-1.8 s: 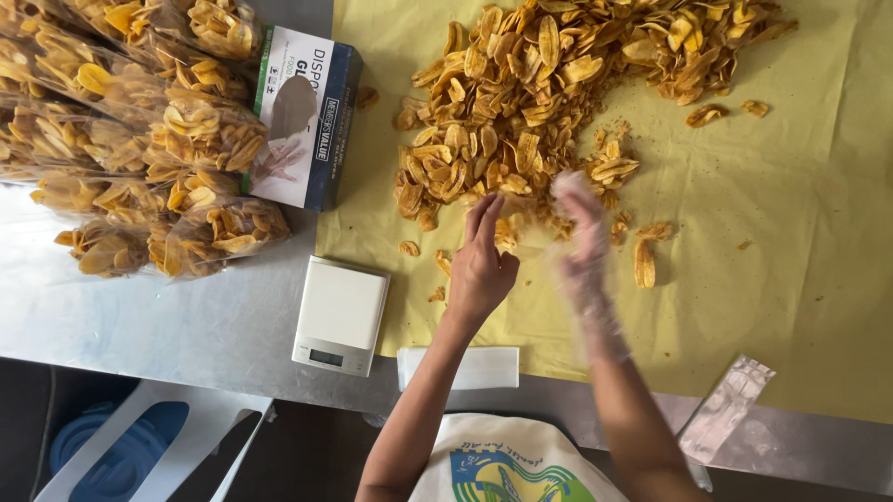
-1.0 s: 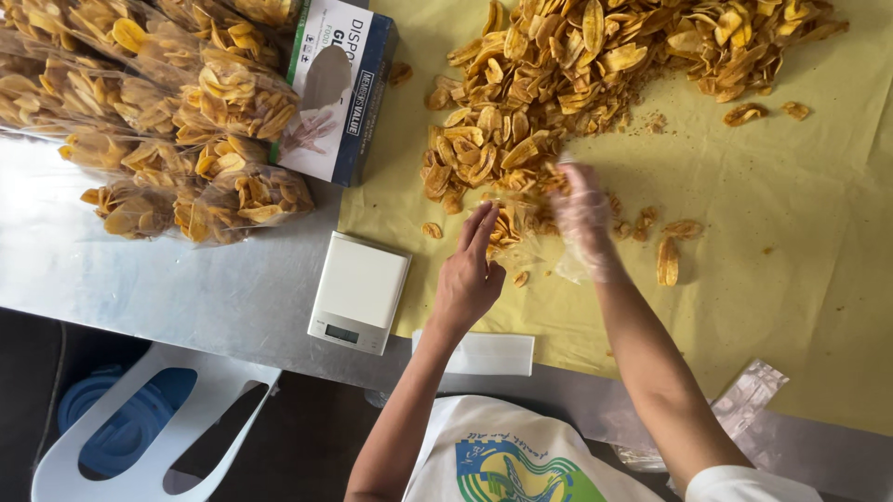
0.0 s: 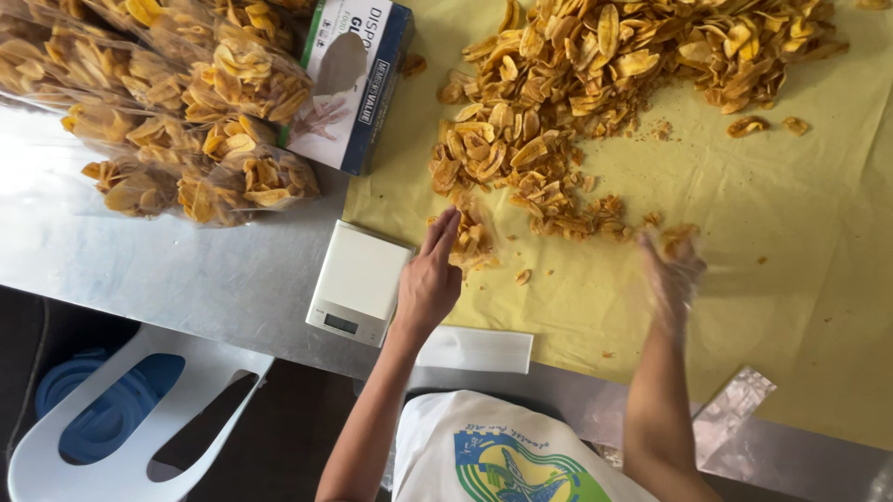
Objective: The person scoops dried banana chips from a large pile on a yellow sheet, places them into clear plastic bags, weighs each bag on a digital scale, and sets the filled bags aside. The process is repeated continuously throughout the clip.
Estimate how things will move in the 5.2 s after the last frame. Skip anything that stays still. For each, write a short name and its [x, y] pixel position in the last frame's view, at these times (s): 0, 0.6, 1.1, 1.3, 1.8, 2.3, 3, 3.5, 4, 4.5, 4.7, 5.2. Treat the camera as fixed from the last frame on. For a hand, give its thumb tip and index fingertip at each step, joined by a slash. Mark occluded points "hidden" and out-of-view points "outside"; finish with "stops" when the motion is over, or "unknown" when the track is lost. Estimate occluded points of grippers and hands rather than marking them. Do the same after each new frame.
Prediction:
clear plastic bag of banana chips: [473, 237] [496, 240] [502, 241] [507, 242] [479, 246] [480, 248] [415, 318] [335, 332] [315, 349] [308, 348] [308, 348] [347, 320]
left hand: [447, 268]/[460, 211] [476, 278]/[478, 222] [497, 278]/[495, 223] [491, 281]/[492, 223] [449, 288]/[461, 236] [460, 288]/[457, 230] [389, 354]/[387, 300] [322, 356]/[318, 314] [308, 376]/[297, 351] [272, 389]/[266, 371] [265, 391]/[262, 375] [332, 306]/[343, 285]
right hand: [633, 231]/[697, 227] [553, 193]/[561, 168] [533, 245]/[572, 216] [531, 277]/[563, 230] [551, 181]/[583, 153] [567, 192]/[575, 172] [617, 301]/[632, 265] [603, 241]/[606, 228] [529, 219]/[548, 171] [538, 235]/[531, 215] [538, 221]/[543, 207] [513, 275]/[522, 258]

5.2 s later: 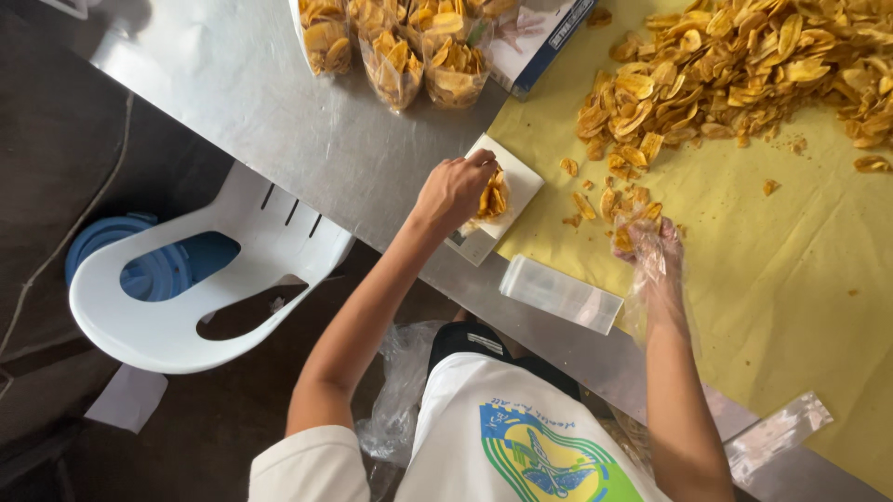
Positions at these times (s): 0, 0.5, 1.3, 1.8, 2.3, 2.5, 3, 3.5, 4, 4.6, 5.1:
clear plastic bag of banana chips: [488, 195] [506, 174] [499, 180] [499, 180] [499, 180] [499, 180] [499, 180] [499, 180] [510, 177] outside outside
left hand: [477, 181]/[494, 166] [493, 193]/[495, 141] [473, 225]/[478, 187] [410, 252]/[408, 223] [432, 244]/[432, 218] [428, 245]/[428, 218] [421, 250]/[420, 226] [423, 244]/[424, 221] [507, 199]/[495, 155] unknown
right hand: [632, 222]/[641, 213] [539, 177]/[549, 144] [618, 202]/[664, 193] [613, 215]/[622, 201] [525, 195]/[538, 170] [570, 187]/[571, 172] [583, 219]/[613, 200] [607, 234]/[611, 233] [601, 213]/[622, 197] [632, 241]/[634, 232] [618, 224]/[627, 218]

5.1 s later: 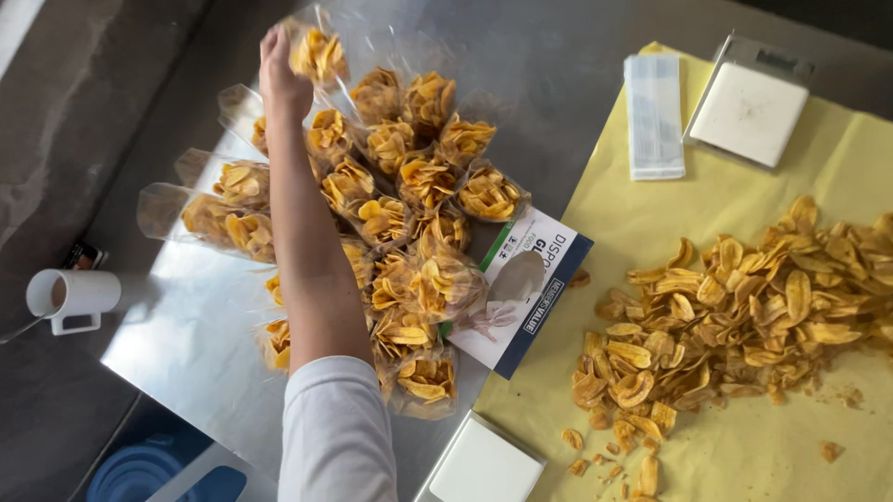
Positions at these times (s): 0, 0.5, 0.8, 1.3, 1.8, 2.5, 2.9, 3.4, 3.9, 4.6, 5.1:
clear plastic bag of banana chips: [318, 53] [395, 62] [395, 62] [395, 62] [395, 62] [395, 62] [395, 62] [395, 62] hidden hidden hidden
clear plastic bag: outside outside outside outside outside outside outside [680, 480] [717, 402] [765, 423] [795, 432]
left hand: [289, 75]/[285, 31] [579, 403]/[585, 388] outside outside outside outside outside [599, 463]/[607, 435] [623, 432]/[629, 405] [662, 432]/[669, 391] [695, 438]/[707, 392]
right hand: [657, 442]/[664, 428] [696, 490]/[709, 467] outside outside outside outside outside [833, 373]/[834, 358] [753, 277]/[779, 248] [736, 355]/[755, 331] [780, 406]/[802, 389]

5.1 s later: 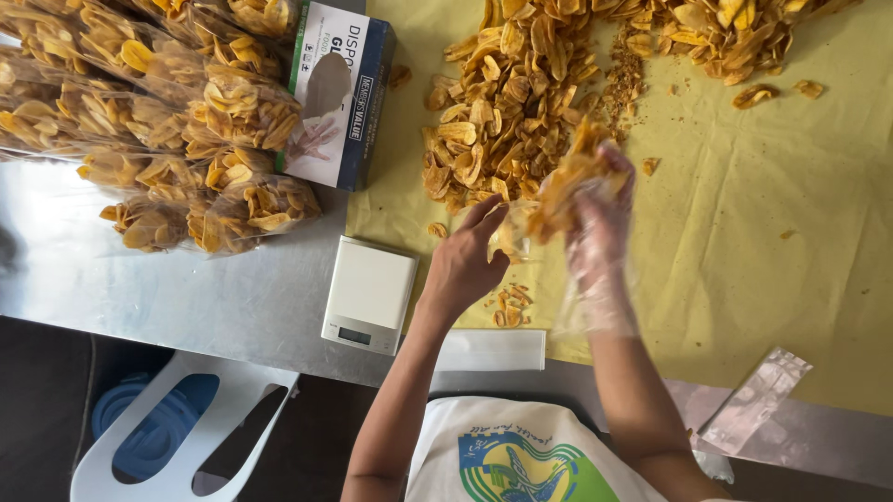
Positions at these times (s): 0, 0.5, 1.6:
clear plastic bag: [516, 233] [492, 241] [487, 240]
left hand: [495, 257]/[503, 205] [457, 269]/[470, 213] [456, 273]/[456, 219]
right hand: [569, 195]/[594, 166] [561, 234]/[600, 192] [555, 190]/[556, 176]

